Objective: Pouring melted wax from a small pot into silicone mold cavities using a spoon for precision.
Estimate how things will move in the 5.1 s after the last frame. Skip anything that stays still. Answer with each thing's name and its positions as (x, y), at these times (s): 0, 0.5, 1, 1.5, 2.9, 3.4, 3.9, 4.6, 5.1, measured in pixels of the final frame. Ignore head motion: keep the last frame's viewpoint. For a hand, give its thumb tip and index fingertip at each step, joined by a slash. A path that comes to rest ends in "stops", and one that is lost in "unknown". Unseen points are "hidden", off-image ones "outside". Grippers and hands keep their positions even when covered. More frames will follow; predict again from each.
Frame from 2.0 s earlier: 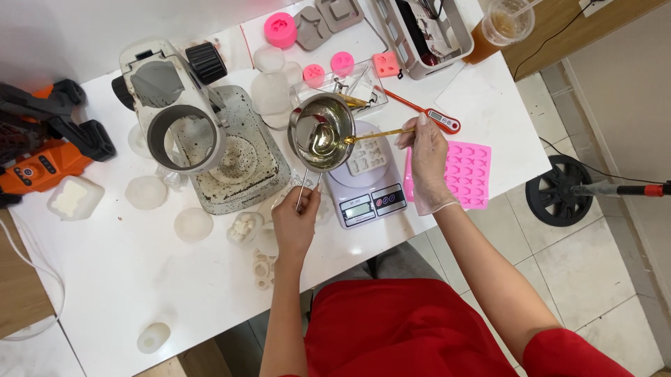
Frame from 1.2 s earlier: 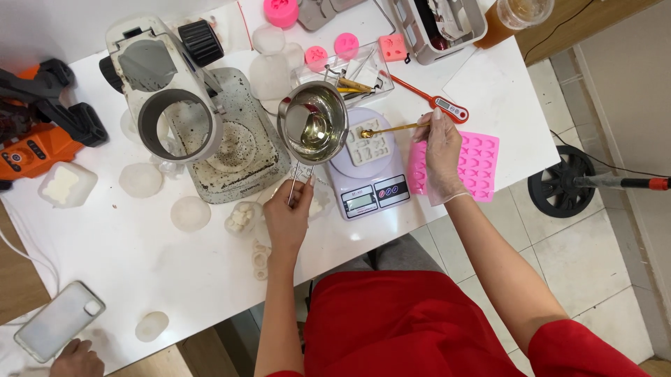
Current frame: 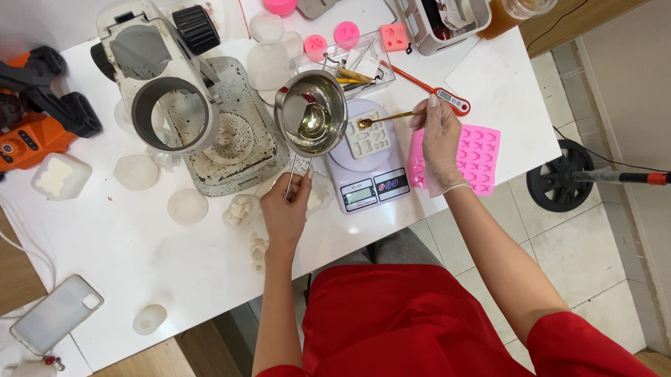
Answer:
small steel melting pot: (311, 114) (313, 110) (313, 110) (314, 111) (308, 112) (318, 110) (336, 121) (338, 129) (340, 121)
long gold spoon: (393, 117) (387, 116) (387, 124) (388, 120) (396, 114) (404, 90) (397, 124) (391, 136) (389, 126)
left hand: (307, 176)/(307, 191) (309, 174)/(308, 188) (309, 173)/(309, 188) (310, 174)/(309, 190) (308, 174)/(307, 190) (316, 175)/(314, 191) (330, 189)/(330, 205) (329, 199)/(331, 214) (331, 190)/(332, 204)
right hand: (434, 97)/(414, 110) (406, 105)/(395, 118) (395, 124)/(389, 131) (412, 112)/(396, 122) (433, 99)/(412, 112) (465, 73)/(440, 84) (445, 111)/(417, 125) (428, 110)/(406, 130) (437, 101)/(414, 119)

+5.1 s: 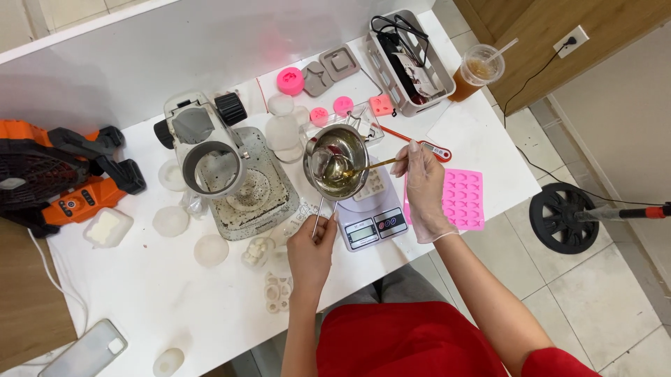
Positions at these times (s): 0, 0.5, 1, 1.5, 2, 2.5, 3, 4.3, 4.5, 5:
small steel melting pot: (337, 162) (330, 156) (313, 154) (308, 153) (306, 153) (307, 153) (306, 153) (309, 156) (323, 159) (367, 173)
long gold spoon: (377, 164) (379, 155) (392, 155) (387, 155) (383, 153) (379, 152) (371, 156) (382, 145) (390, 138) (394, 169)
left hand: (331, 221)/(332, 234) (328, 214)/(329, 227) (313, 208)/(314, 221) (309, 207)/(310, 221) (307, 207)/(308, 222) (307, 209)/(309, 222) (306, 209)/(307, 221) (309, 210)/(310, 223) (321, 213)/(322, 226) (358, 229)/(358, 242)
right hand: (415, 142)/(398, 158) (424, 136)/(405, 151) (429, 138)/(414, 149) (420, 136)/(405, 148) (414, 133)/(400, 147) (403, 135)/(392, 150) (383, 151)/(380, 161) (421, 130)/(404, 143) (438, 122)/(418, 136) (435, 157)/(415, 170)

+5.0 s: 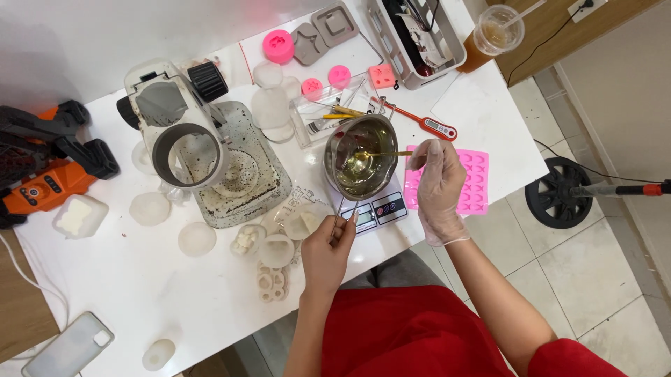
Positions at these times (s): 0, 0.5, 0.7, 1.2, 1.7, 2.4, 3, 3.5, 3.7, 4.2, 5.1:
small steel melting pot: (361, 158) (359, 159) (357, 160) (338, 153) (331, 145) (315, 142) (307, 142) stops
long gold spoon: (390, 154) (387, 162) (388, 160) (382, 151) (376, 143) (387, 130) (397, 134) (398, 134) (398, 133) (395, 132) (385, 133)
left hand: (351, 219)/(351, 233) (351, 222)/(351, 235) (349, 221)/(349, 235) (336, 213)/(336, 226) (331, 205)/(332, 217) (318, 199)/(319, 212) (310, 200)/(312, 213) stops
right hand: (436, 141)/(414, 155) (439, 141)/(417, 158) (441, 139)/(419, 155) (430, 131)/(408, 145) (422, 122)/(401, 136) (434, 112)/(412, 124) (443, 118)/(424, 128) (441, 117)/(424, 128) (441, 117)/(422, 128) (436, 117)/(419, 128) (407, 127)/(398, 142)

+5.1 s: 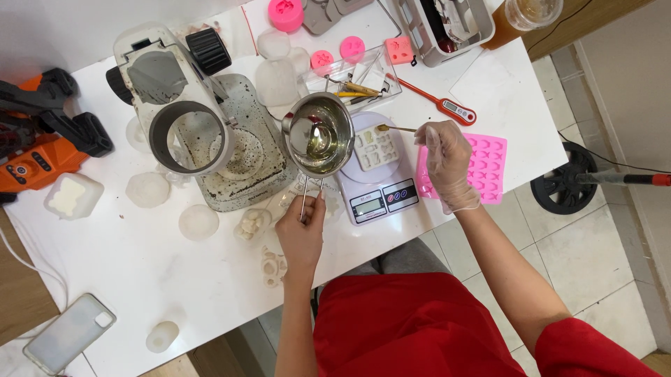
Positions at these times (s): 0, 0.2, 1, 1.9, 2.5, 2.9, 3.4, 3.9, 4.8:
small steel melting pot: (319, 135) (319, 135) (356, 140) (369, 151) (365, 151) (362, 143) (356, 138) (340, 138) (333, 139)
long gold spoon: (405, 129) (404, 131) (410, 142) (404, 158) (409, 156) (417, 142) (419, 129) (423, 125) (420, 123)
left hand: (320, 197)/(320, 211) (321, 196)/(322, 211) (351, 202)/(350, 214) (362, 214)/(361, 226) (359, 214)/(359, 225) (356, 205)/(356, 217) (352, 196)/(351, 209) (339, 199)/(340, 212) (334, 199)/(335, 214)
right hand: (429, 124)/(417, 138) (425, 124)/(414, 138) (459, 125)/(435, 139) (451, 140)/(429, 153) (459, 134)/(435, 149) (470, 122)/(447, 136) (470, 110)/(447, 123) (476, 109)/(454, 121) (469, 105)/(447, 119)

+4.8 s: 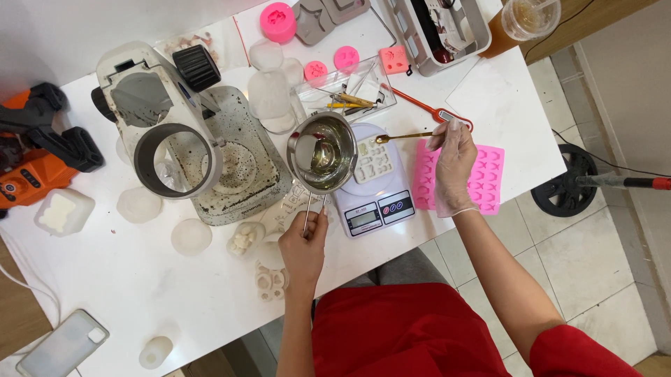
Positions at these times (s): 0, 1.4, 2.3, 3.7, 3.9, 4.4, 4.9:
long gold spoon: (409, 136) (405, 140) (402, 139) (394, 135) stops
right hand: (456, 120)/(435, 133) (433, 129)/(419, 143) (423, 129)/(413, 145) (411, 116)/(404, 130) stops

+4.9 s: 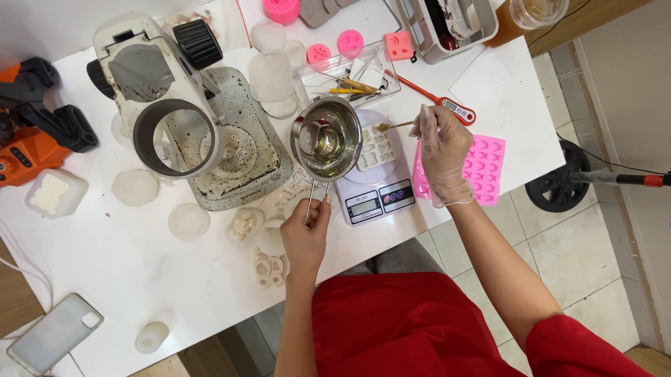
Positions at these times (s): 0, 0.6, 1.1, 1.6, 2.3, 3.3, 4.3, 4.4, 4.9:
small steel melting pot: (326, 139) (326, 141) (329, 139) (345, 148) (360, 164) (351, 150) (331, 140) stops
long gold spoon: (404, 124) (405, 124) (409, 126) (433, 133) (406, 172) (404, 152) (418, 124) stops
left hand: (325, 202)/(325, 216) (326, 203)/(326, 216) (327, 202)/(328, 215) (341, 208)/(341, 220) (353, 229)/(352, 243) (346, 211)/(346, 222) (330, 201)/(331, 214) stops
right hand: (425, 104)/(415, 120) (423, 104)/(414, 119) (427, 108)/(417, 123) (505, 121)/(466, 129) (445, 154)/(421, 166) (454, 129)/(431, 143) (466, 107)/(441, 118) stops

